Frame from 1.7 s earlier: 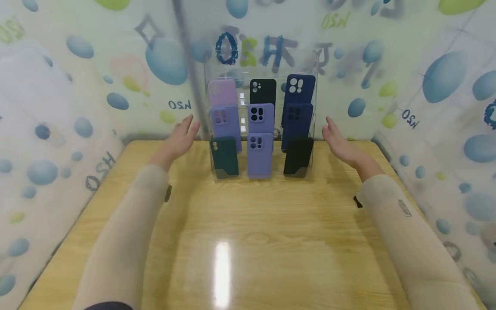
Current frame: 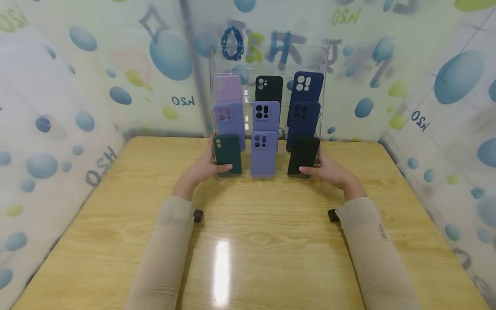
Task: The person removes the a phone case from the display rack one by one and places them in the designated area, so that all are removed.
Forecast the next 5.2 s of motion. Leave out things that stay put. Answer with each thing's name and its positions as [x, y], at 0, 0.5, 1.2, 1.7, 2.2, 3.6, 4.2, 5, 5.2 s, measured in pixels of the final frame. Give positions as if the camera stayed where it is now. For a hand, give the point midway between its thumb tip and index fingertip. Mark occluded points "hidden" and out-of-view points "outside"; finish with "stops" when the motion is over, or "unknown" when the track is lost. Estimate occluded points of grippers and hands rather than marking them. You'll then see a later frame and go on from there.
black phone case: [303, 156] [303, 156] [303, 156] [303, 156] [304, 158] [301, 154] [278, 159] [242, 201] [241, 205]
right hand: [304, 153] [301, 152] [308, 147] [311, 140] [310, 146] [305, 141] [288, 142] [243, 179] [242, 182]

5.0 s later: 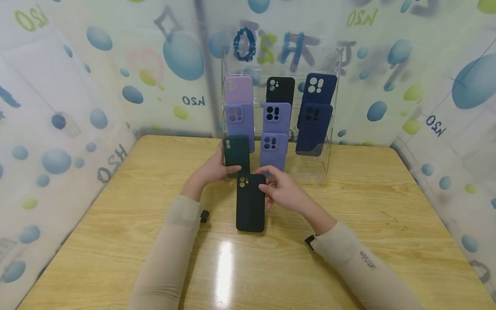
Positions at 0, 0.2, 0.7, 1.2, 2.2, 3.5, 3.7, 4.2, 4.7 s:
black phone case: [250, 202] [249, 206] [249, 213] [249, 214] [248, 210] hidden hidden [236, 208] [236, 208]
right hand: [252, 180] [251, 183] [251, 195] [251, 200] [248, 210] unknown

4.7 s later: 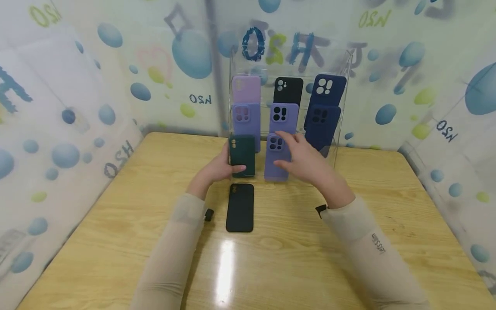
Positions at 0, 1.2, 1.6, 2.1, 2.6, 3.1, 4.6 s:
black phone case: [240, 208] [240, 208] [240, 208] [240, 208] [240, 208] [240, 208] [224, 208]
lavender phone case: [277, 157] [270, 154] [276, 163] [278, 198] [280, 209] [280, 211] [251, 211]
right hand: [268, 149] [271, 143] [279, 149] [280, 181] [280, 192] [277, 208] [248, 211]

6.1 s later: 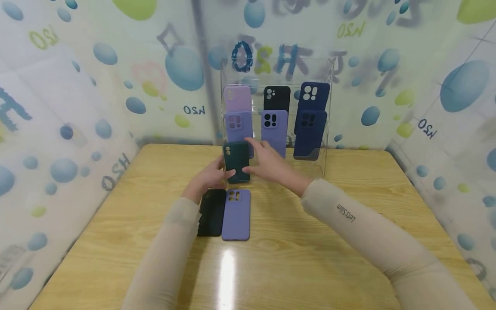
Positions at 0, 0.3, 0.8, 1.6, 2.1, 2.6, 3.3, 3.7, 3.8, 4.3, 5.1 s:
dark green phone case: [236, 162] [236, 162] [237, 162] [237, 163] [237, 163] [237, 163] [249, 152] [254, 164] [257, 170] [262, 191] [266, 212]
right hand: [238, 154] [237, 150] [235, 153] [237, 155] [239, 156] [240, 156] [252, 143] [258, 153] [261, 159] [265, 177] [269, 197]

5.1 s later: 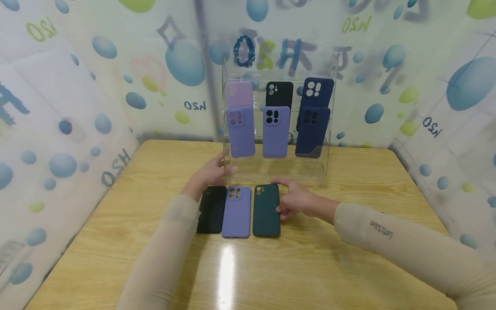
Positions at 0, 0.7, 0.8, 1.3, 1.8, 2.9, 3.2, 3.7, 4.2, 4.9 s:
lavender phone case: [237, 212] [235, 212] [232, 212] [225, 211] stops
dark green phone case: [267, 210] [262, 212] [259, 212] [252, 212] stops
left hand: [229, 159] [229, 159] [230, 159] [229, 159] [227, 159] [229, 160] [228, 160] [229, 160] [229, 160] [224, 141]
right hand: [270, 195] [264, 198] [263, 198] [255, 198] [255, 200] [254, 200] [256, 195] [264, 169] [275, 126] [277, 116]

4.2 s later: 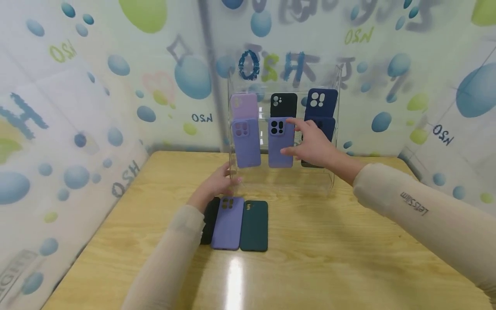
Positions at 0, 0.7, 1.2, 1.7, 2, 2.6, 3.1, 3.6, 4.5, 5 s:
lavender phone case: [281, 142] [281, 142] [280, 142] [276, 144] [276, 139] [276, 146] [279, 172] [284, 207] [282, 224] [281, 223]
left hand: [234, 169] [230, 151] [231, 158] [231, 159] [231, 160] stops
right hand: [280, 135] [281, 125] [281, 127] [278, 134] [277, 129] [281, 131] [286, 154] [291, 190] [286, 206] [287, 206]

